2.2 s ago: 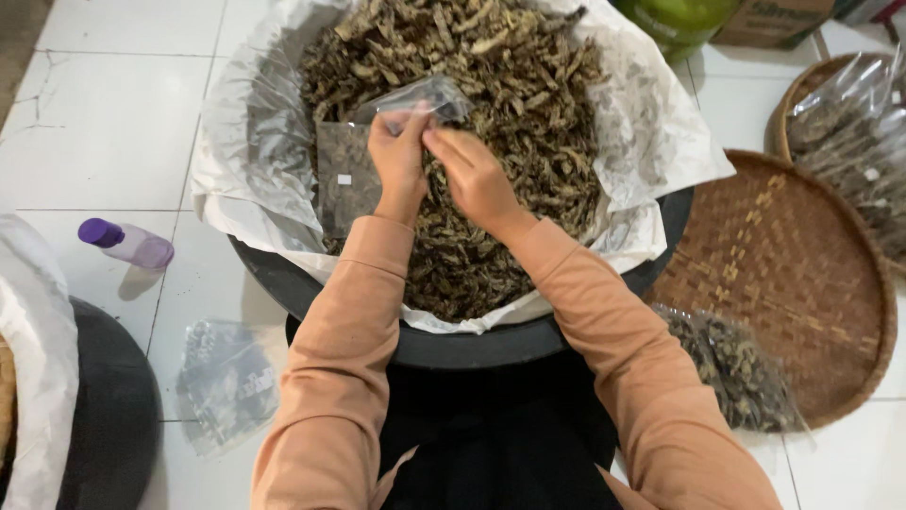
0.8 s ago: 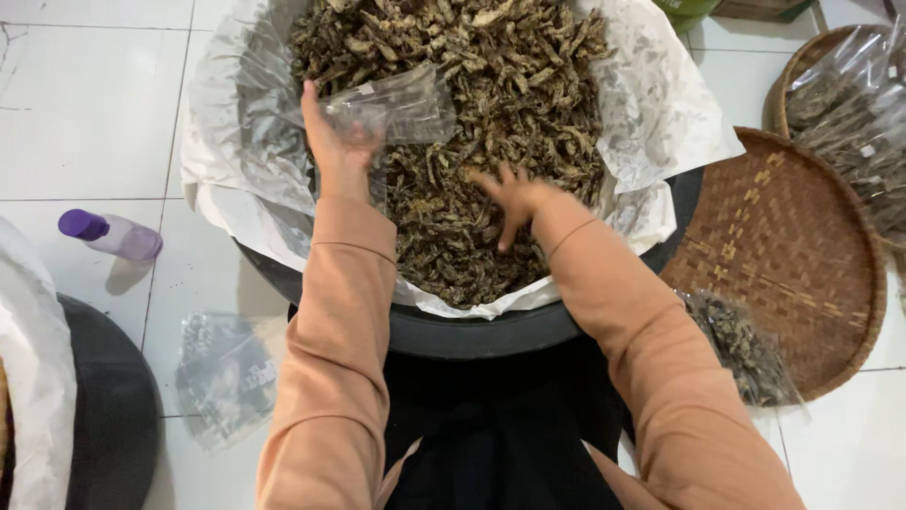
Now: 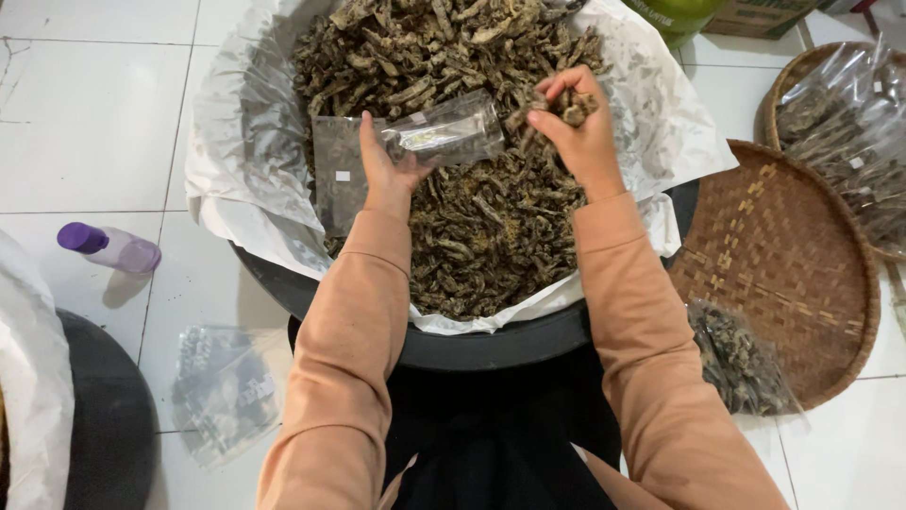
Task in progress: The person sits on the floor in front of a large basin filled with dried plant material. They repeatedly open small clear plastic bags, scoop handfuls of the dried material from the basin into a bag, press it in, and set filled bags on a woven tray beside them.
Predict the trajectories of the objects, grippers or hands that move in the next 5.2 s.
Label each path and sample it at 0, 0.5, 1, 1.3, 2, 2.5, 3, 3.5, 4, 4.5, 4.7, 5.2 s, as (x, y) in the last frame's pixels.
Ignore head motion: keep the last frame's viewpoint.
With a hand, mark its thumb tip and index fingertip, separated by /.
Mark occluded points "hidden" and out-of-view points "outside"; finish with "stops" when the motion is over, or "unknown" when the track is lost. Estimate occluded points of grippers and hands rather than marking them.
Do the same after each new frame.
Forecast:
small clear plastic bag: (442, 132) (465, 140) (462, 129) (404, 91) (407, 96) (473, 135) (460, 130) (460, 129) (384, 88) (373, 81) (392, 90) (388, 126)
left hand: (366, 113)/(382, 125) (389, 133)/(408, 148) (372, 131)/(409, 134) (319, 133)/(355, 120) (322, 126)/(363, 113) (388, 132)/(420, 131) (380, 143)/(405, 146) (370, 140)/(412, 131) (316, 152)/(360, 116) (301, 136)/(339, 100) (303, 133)/(346, 95) (333, 124)/(350, 98)
right hand: (532, 112)/(555, 99) (541, 97)/(526, 83) (536, 91)/(512, 80) (453, 186)/(472, 126) (459, 237)/(437, 215) (571, 72)/(597, 70) (513, 99)/(524, 81) (517, 101)/(510, 89) (479, 141)/(491, 106) (411, 208)/(449, 139) (399, 185)/(449, 132) (462, 157)/(454, 130)

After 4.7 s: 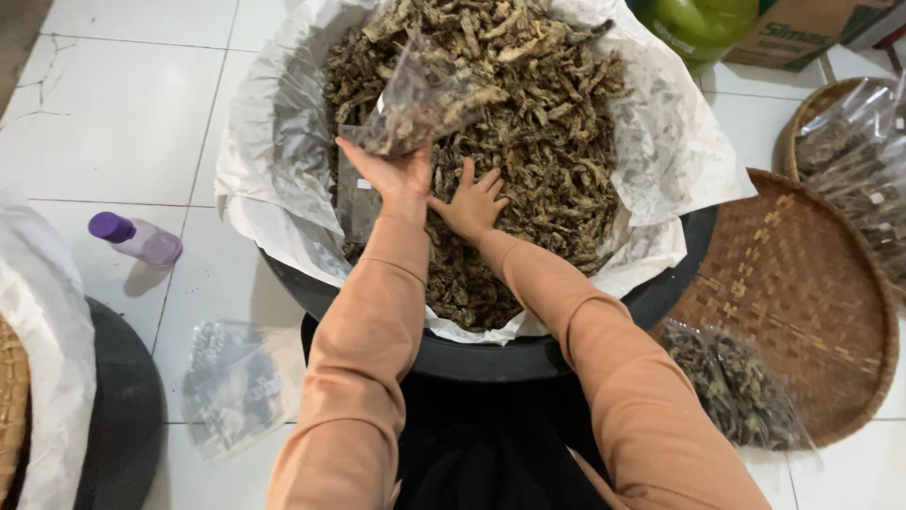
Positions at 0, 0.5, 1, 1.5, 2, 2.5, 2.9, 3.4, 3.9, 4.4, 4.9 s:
small clear plastic bag: (418, 102) (410, 137) (436, 128) (444, 133) (431, 127) (390, 124) (402, 127) (456, 138) (724, 164) (751, 395) (766, 390)
small clear plastic bag: (360, 191) (360, 191) (360, 191) (360, 191) (360, 191) (360, 191) (360, 191) (360, 191) (360, 191) (374, 176) (477, 130)
left hand: (329, 139)/(373, 104) (358, 132)/(376, 107) (379, 117)/(398, 103) (390, 122)/(407, 110) (392, 109)/(409, 103) (335, 122)/(354, 104) (342, 115)/(365, 99) (424, 116)/(446, 113) (417, 165)/(369, 136) (385, 194)/(363, 174) (412, 102)/(426, 120)
right hand: (417, 194)/(469, 145) (481, 170)/(475, 144) (501, 122)/(517, 110) (473, 140)/(469, 123) (470, 146)/(459, 126) (450, 241)/(456, 214) (485, 139)/(479, 138) (474, 164)/(468, 133) (686, 225)/(731, 185) (783, 378)/(806, 373) (738, 259)/(755, 248)

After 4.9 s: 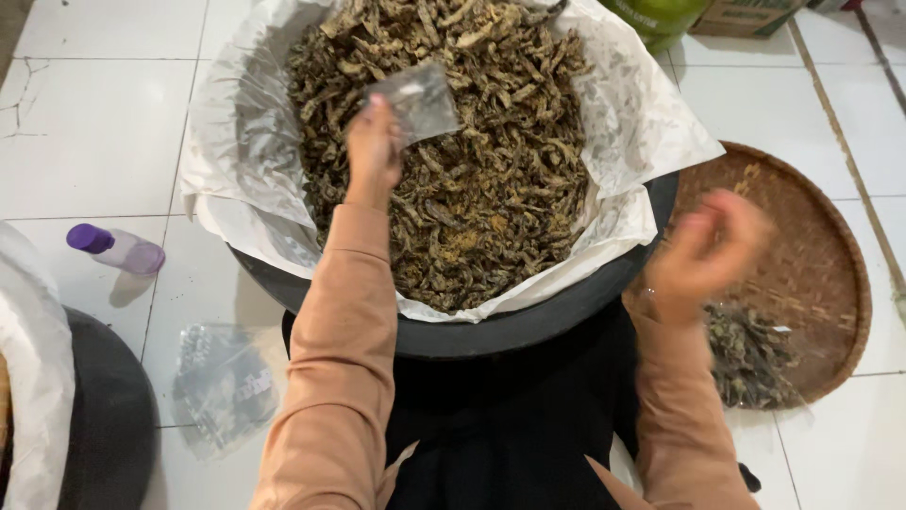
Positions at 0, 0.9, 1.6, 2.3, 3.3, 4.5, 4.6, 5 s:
small clear plastic bag: (413, 106) (503, 157) (449, 133) (440, 70) (270, 81) (306, 76) (321, 85) (374, 108)
handful of dried plant pieces: hidden hidden hidden hidden hidden hidden (465, 213) (526, 85)
left hand: (376, 95)/(393, 113) (492, 163)/(502, 136) (399, 103)/(423, 117) (476, 146)/(479, 93) (247, 111)/(258, 118) (295, 112)/(328, 105) (310, 120)/(333, 121) (346, 117)/(365, 120)
right hand: (698, 221)/(714, 208) (562, 79)/(572, 63) (516, 110)/(529, 89) (484, 114)/(489, 68) (420, 204)/(415, 138) (459, 213)/(426, 195) (472, 226)/(441, 205) (514, 96)/(515, 70)

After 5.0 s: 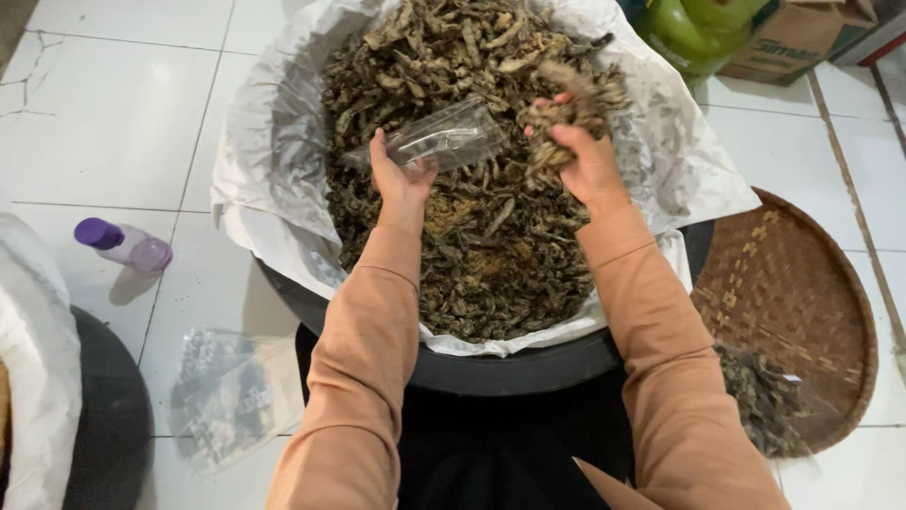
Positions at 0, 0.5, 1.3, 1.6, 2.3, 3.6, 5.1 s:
small clear plastic bag: (439, 139) (448, 154) (473, 166) (475, 162) (451, 161) (401, 126) (459, 150)
handful of dried plant pieces: (571, 118) (568, 164) (580, 119) (582, 118) (545, 125) hidden hidden
left hand: (376, 127)/(393, 130) (389, 134)/(412, 139) (422, 160)/(450, 166) (418, 162)/(451, 166) (384, 169)/(428, 158) (332, 162)/(378, 114) (399, 151)/(427, 135)
right hand: (558, 127)/(560, 101) (552, 190)/(540, 166) (557, 111)/(568, 105) (553, 110)/(574, 110) (539, 130)/(548, 108) (478, 232)/(491, 171) (511, 159)/(513, 124)

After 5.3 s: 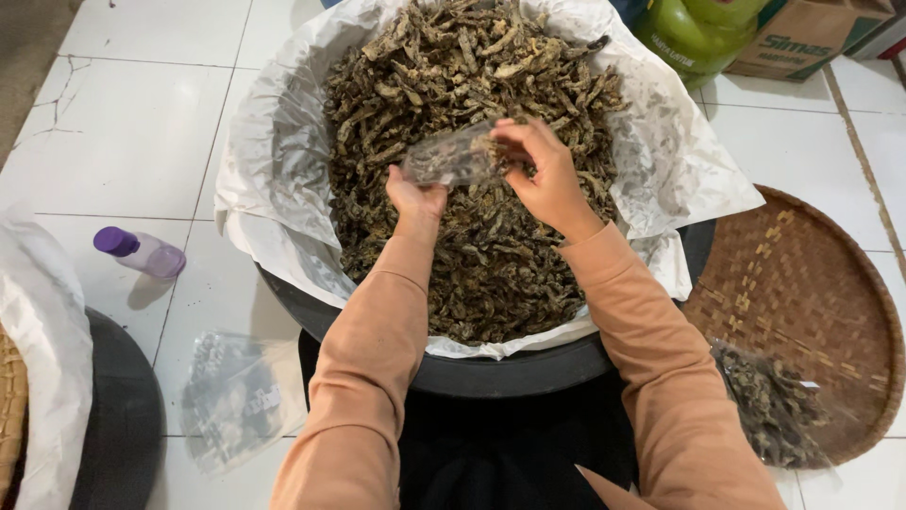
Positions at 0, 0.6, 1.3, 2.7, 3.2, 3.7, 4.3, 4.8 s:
small clear plastic bag: (453, 156) (462, 156) (451, 135) (409, 141) (451, 158) (420, 150) (424, 149) (442, 142)
left hand: (391, 167)/(418, 143) (395, 159)/(417, 137) (388, 128)/(414, 123) (356, 145)/(376, 128) (426, 144)/(438, 139) (379, 129)/(404, 120) (387, 135)/(402, 129) (422, 132)/(435, 129)
right hand: (512, 165)/(502, 135) (502, 168)/(487, 158) (498, 171)/(491, 153) (497, 176)/(510, 165) (486, 174)/(480, 164) (480, 235)/(474, 197) (519, 144)/(523, 143) (494, 179)/(489, 168)

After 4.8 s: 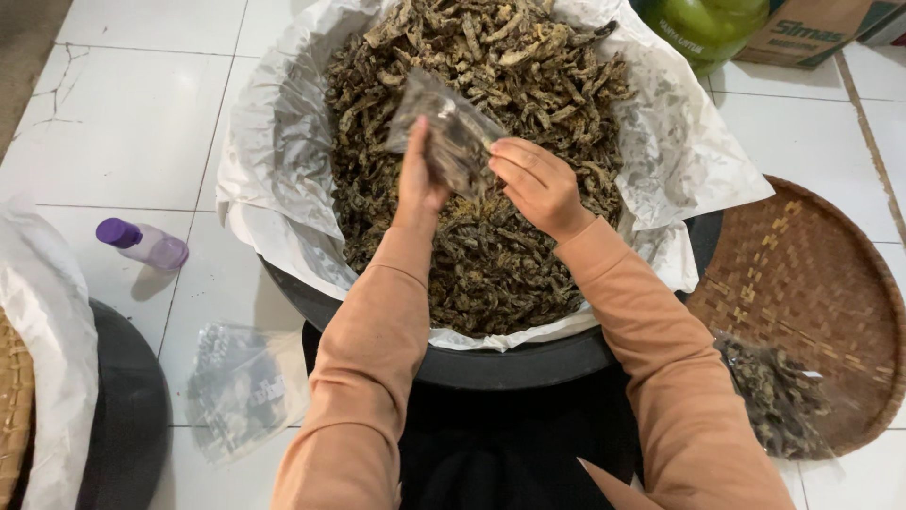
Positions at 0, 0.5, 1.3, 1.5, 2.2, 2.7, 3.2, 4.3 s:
small clear plastic bag: (446, 132) (455, 137) (618, 153) (788, 242) (764, 394) (785, 400) stops
small clear plastic bag: hidden hidden hidden hidden hidden hidden (255, 382) (544, 161)
left hand: (425, 122)/(438, 118) (428, 122)/(445, 120) (602, 253)/(603, 213) (499, 239)/(500, 180) (301, 351)/(226, 326) (323, 302)/(279, 285) (283, 387)/(293, 339) (535, 156)/(528, 143)
right hand: (498, 170)/(493, 159) (504, 156)/(487, 140) (612, 234)/(637, 181) (741, 307)/(798, 264) (735, 365)/(757, 362) (664, 215)/(671, 202) (498, 186)/(495, 171) (609, 105)/(590, 103)

